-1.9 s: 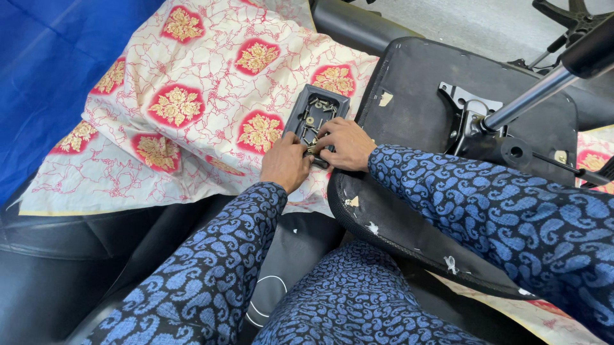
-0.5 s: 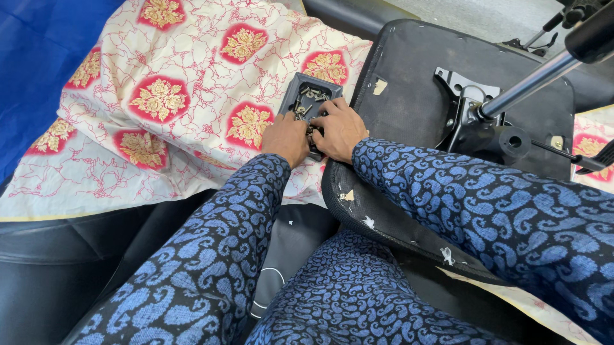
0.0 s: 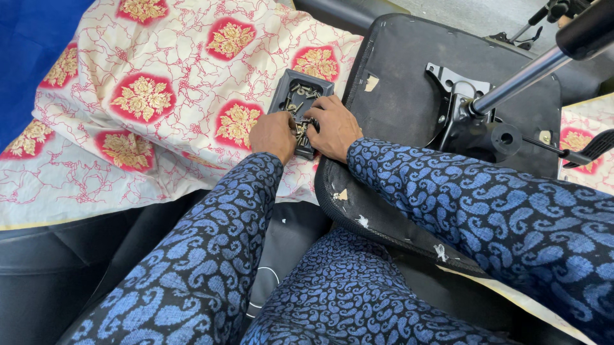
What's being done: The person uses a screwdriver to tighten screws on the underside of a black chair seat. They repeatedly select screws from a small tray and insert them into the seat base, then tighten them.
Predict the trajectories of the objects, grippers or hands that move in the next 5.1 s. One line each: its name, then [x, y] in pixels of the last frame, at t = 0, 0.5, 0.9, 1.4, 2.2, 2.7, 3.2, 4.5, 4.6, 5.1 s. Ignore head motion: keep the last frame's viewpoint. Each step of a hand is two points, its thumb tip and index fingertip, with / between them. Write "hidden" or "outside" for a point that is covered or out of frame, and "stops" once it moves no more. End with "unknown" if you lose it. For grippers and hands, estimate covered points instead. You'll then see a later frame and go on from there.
left hand: [290, 131]/[292, 127] [292, 130]/[293, 126] [292, 132]/[294, 128] [296, 124]/[294, 121] [294, 123]/[293, 114] [295, 119]/[296, 112] [309, 103]/[301, 94] [383, 126]/[371, 82] stops
right hand: [311, 127]/[308, 117] [310, 127]/[307, 115] [318, 123]/[309, 108] [318, 121]/[311, 106] [317, 122]/[311, 107] [315, 123]/[310, 109] [317, 123]/[316, 102] [383, 85]/[383, 78] [384, 83]/[384, 77] [386, 78]/[383, 71]

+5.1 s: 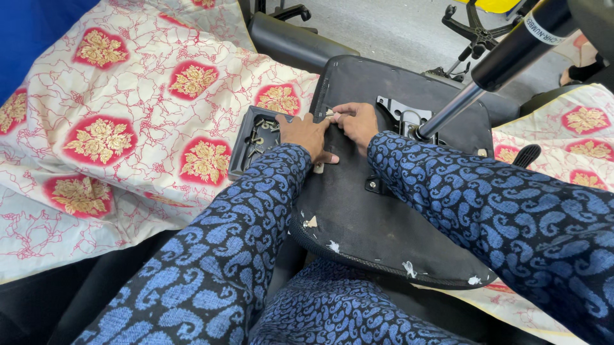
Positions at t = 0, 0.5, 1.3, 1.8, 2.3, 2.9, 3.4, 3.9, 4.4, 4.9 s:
left hand: [337, 163]/[327, 121] [336, 165]/[320, 126] [336, 163]/[324, 123] [336, 163]/[323, 123] [336, 163]/[321, 128] [337, 163]/[322, 127] [338, 162]/[319, 129] [336, 164]/[316, 136] stops
right hand: [337, 116]/[334, 111] [339, 113]/[335, 111] [324, 108]/[332, 110] [321, 111]/[331, 106] [323, 112]/[331, 106] [331, 108]/[341, 109] [405, 136]/[401, 139] [538, 192]/[531, 198] [513, 249]/[525, 253] [498, 241]/[504, 250]

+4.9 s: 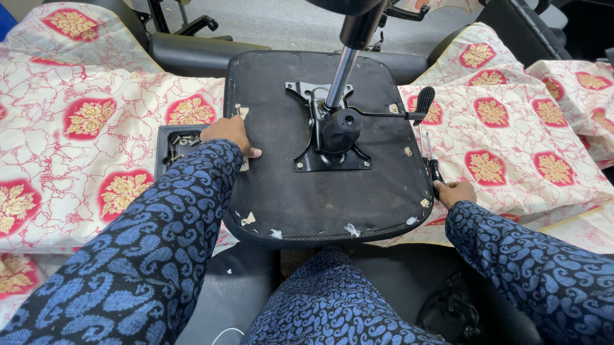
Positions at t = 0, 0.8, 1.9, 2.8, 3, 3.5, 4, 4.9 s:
black-handled screwdriver: [434, 170] [459, 112] [277, 83] [246, 56] [245, 58] [242, 61] [234, 60] [239, 53]
left hand: [262, 154]/[235, 134] [262, 154]/[235, 132] [262, 152]/[237, 130] [265, 152]/[238, 111] stops
right hand: [435, 184]/[443, 191] [481, 86]/[502, 91] [283, 65]/[296, 35] [249, 29]/[258, 1] [248, 32]/[257, 5] [241, 36]/[250, 8] [231, 36]/[230, 7] [245, 26]/outside

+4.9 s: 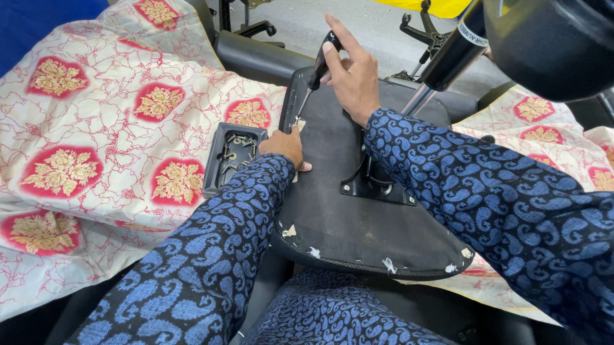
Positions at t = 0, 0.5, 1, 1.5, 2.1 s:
right hand: [326, 49]/[327, 19] [330, 47]/[332, 17] [330, 50]/[327, 22] [332, 51]/[336, 18] [339, 57]/[341, 28]

